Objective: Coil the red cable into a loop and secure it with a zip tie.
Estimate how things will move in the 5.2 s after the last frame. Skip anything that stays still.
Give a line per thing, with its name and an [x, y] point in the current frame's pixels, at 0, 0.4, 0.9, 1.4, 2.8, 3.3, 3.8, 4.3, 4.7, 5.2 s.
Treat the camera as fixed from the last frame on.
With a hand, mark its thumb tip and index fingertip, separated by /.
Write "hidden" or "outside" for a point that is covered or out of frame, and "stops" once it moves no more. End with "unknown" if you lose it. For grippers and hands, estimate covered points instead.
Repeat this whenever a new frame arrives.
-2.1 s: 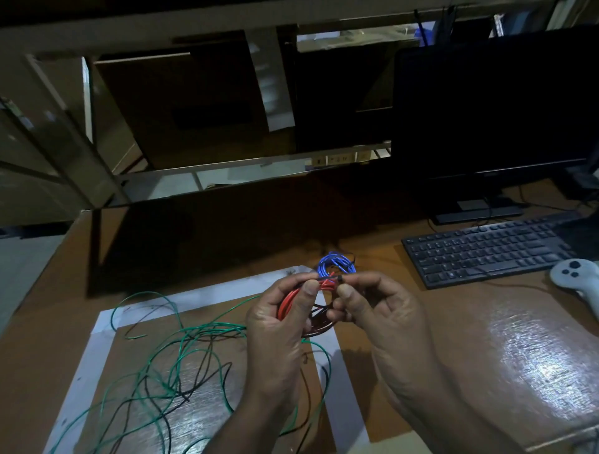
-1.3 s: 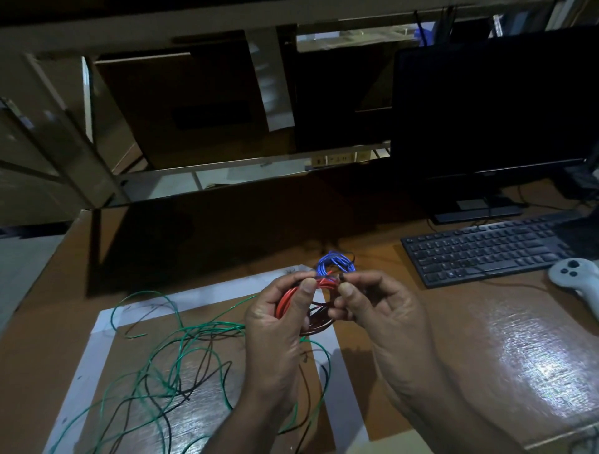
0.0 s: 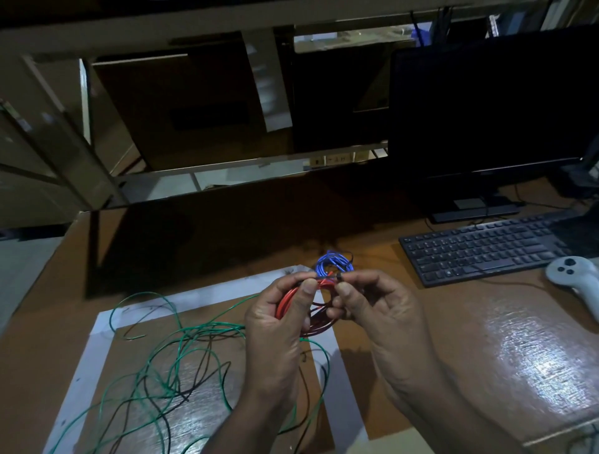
left hand: [311, 281]/[315, 272] [311, 280]/[317, 271] [311, 280]/[316, 271] [320, 288]/[324, 282] [318, 286]/[327, 279] [321, 285]/[330, 279] stops

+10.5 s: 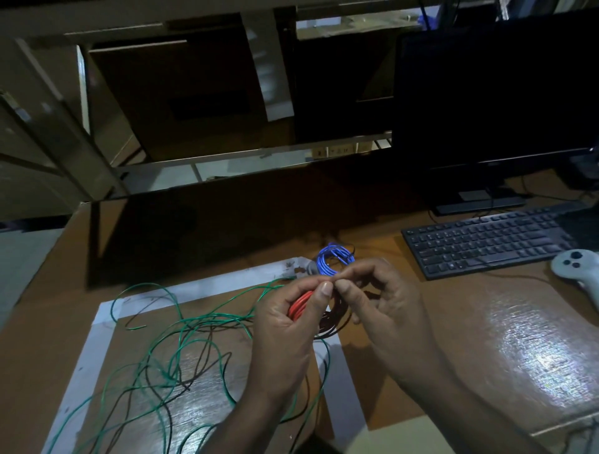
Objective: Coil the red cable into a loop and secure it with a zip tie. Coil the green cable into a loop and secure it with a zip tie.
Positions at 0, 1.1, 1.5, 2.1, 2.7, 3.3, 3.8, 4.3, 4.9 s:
red cable coil: [314, 311] [308, 332] [331, 335] [315, 308] [367, 281] [376, 270] [361, 276] stops
black zip tie: [334, 290] [359, 323] [370, 303] [323, 292] [363, 279] [388, 266] [367, 264] [370, 272] [370, 272]
left hand: [327, 284]/[338, 277] [317, 295]/[318, 301] [342, 307]/[344, 313] [303, 276]/[318, 279] [330, 276]/[335, 270] [328, 290]/[332, 288] [336, 294]/[342, 293] [304, 308]/[319, 306] [153, 372]/[160, 366]
right hand: [337, 278]/[337, 277] [390, 243]/[389, 247] [398, 214]/[398, 216] [343, 299]/[351, 278] [382, 278]/[380, 276] [390, 265]/[389, 265] [377, 263]/[379, 260] [356, 313]/[349, 308] [221, 415]/[219, 374]

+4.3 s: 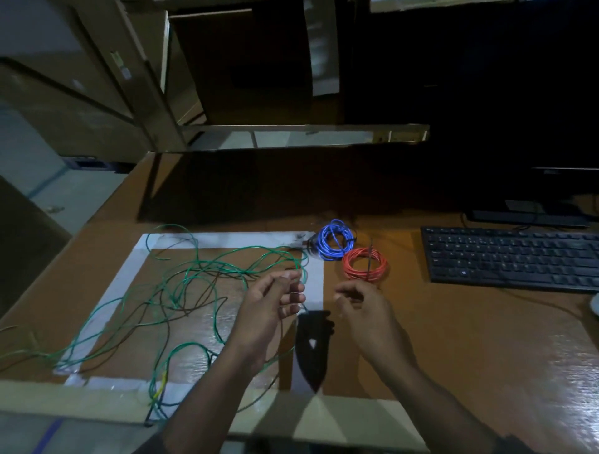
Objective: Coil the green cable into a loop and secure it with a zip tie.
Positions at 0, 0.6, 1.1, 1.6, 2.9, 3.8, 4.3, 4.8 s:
green cable: [192, 298] [192, 298] [192, 298] [191, 300] [201, 301] [181, 298] [186, 286] [192, 288]
left hand: [288, 272]/[302, 273] [157, 290]/[163, 288] [166, 331]/[165, 302] [159, 303]/[156, 303] [193, 355]/[195, 328] [147, 239]/[135, 246] [171, 236]/[194, 243] [167, 248]/[148, 273]
right hand: [340, 291]/[335, 285] [200, 339]/[208, 308] [206, 309]/[196, 302] [184, 331]/[193, 320] [217, 344]/[215, 330] [178, 324]/[181, 306] [150, 299]/[164, 309] [195, 231]/[208, 253]

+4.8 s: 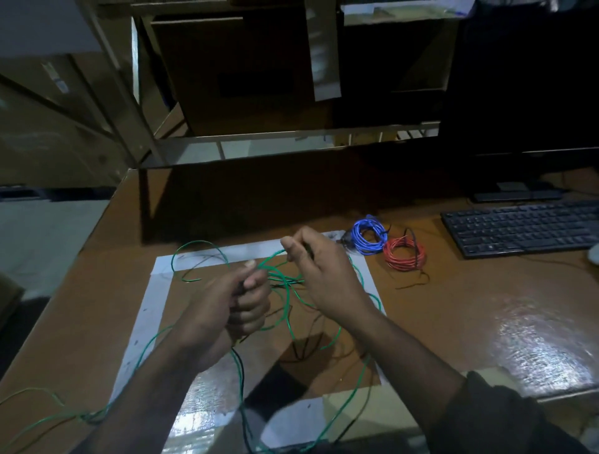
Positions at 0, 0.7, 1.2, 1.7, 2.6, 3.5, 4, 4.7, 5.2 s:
green cable: [273, 298] [241, 293] [248, 280] [233, 273] [245, 275] [260, 290] [236, 265] [260, 288] [227, 261]
left hand: [253, 257]/[247, 285] [214, 224]/[231, 245] [225, 240]/[226, 272] [166, 191]/[168, 194] [208, 214]/[205, 233] [246, 249]/[245, 286] [174, 196]/[176, 194] [244, 244]/[250, 278] [160, 194]/[159, 194]
right hand: [285, 235]/[293, 257] [234, 301]/[244, 312] [254, 236]/[279, 260] [269, 286]/[278, 298] [263, 249]/[284, 272] [268, 245]/[278, 261] [270, 303]/[276, 310] [274, 232]/[273, 249] [268, 266]/[283, 289]

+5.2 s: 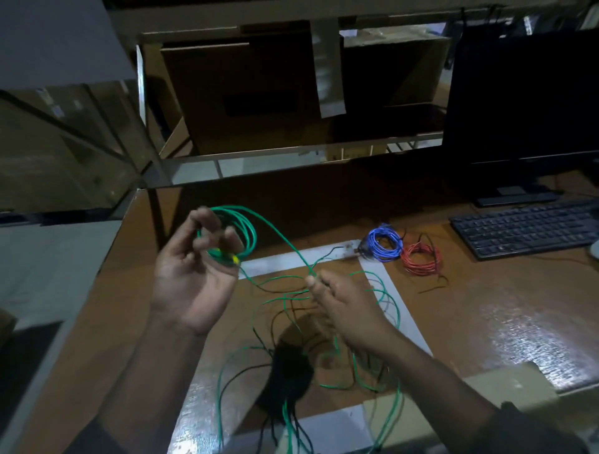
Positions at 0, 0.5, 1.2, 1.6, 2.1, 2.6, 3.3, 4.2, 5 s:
green cable: [267, 273] [277, 289] [255, 270] [268, 285] [283, 288] [265, 277] [293, 298] [293, 294] [272, 269]
left hand: [208, 211]/[214, 211] [267, 246]/[283, 267] [191, 207]/[197, 211] [263, 240]/[289, 240] [258, 240]/[265, 252] [221, 224]/[221, 209] [271, 253]/[267, 283] [286, 257]/[295, 292] [233, 223]/[240, 224]
right hand: [306, 276]/[321, 298] [297, 277]/[298, 296] [309, 283]/[322, 305] [286, 309]/[282, 318] [315, 241]/[314, 264] [286, 301]/[283, 306] [292, 262]/[302, 276] [296, 263]/[304, 278] [310, 281]/[319, 302]

